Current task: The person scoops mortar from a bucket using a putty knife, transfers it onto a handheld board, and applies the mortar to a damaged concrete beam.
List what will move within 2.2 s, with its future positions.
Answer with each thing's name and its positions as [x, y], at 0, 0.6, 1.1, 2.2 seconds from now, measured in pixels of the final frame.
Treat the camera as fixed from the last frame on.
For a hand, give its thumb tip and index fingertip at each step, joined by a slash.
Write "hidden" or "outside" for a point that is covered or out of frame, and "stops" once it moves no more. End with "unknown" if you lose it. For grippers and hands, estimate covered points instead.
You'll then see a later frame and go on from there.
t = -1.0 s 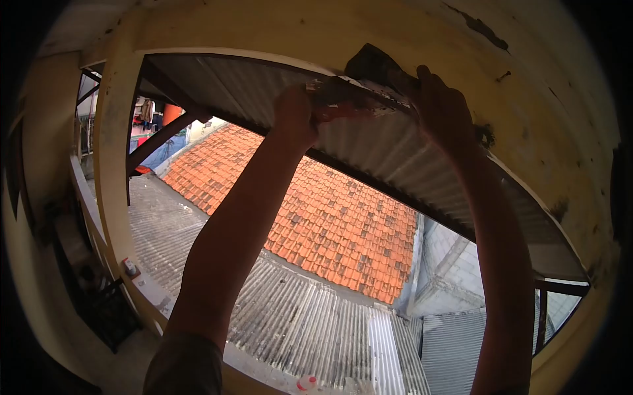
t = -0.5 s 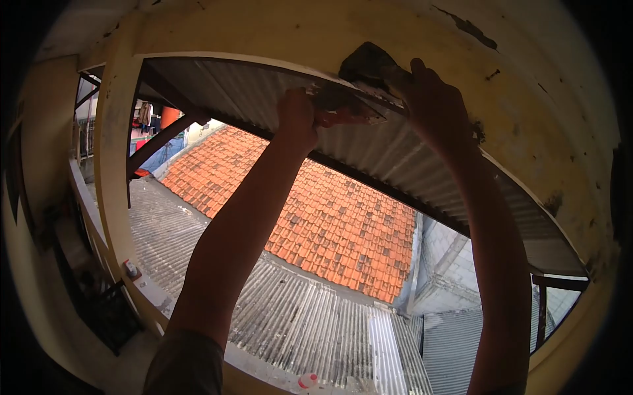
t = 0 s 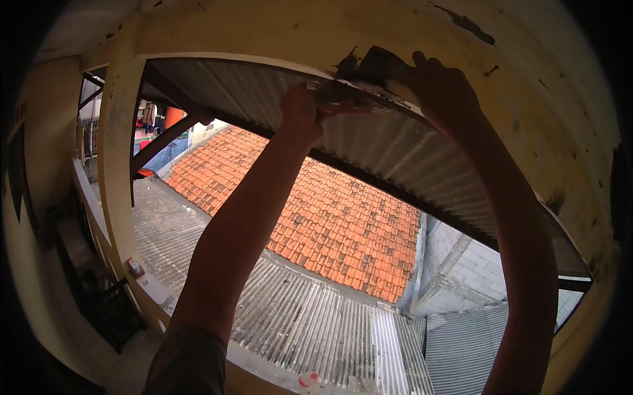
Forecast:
wide-bladed putty knife: [390, 68] [363, 64] [369, 76] [416, 92]
right hand: [421, 86]/[412, 76] [389, 86]/[378, 68] [400, 97]/[389, 83] [445, 117]/[426, 99]

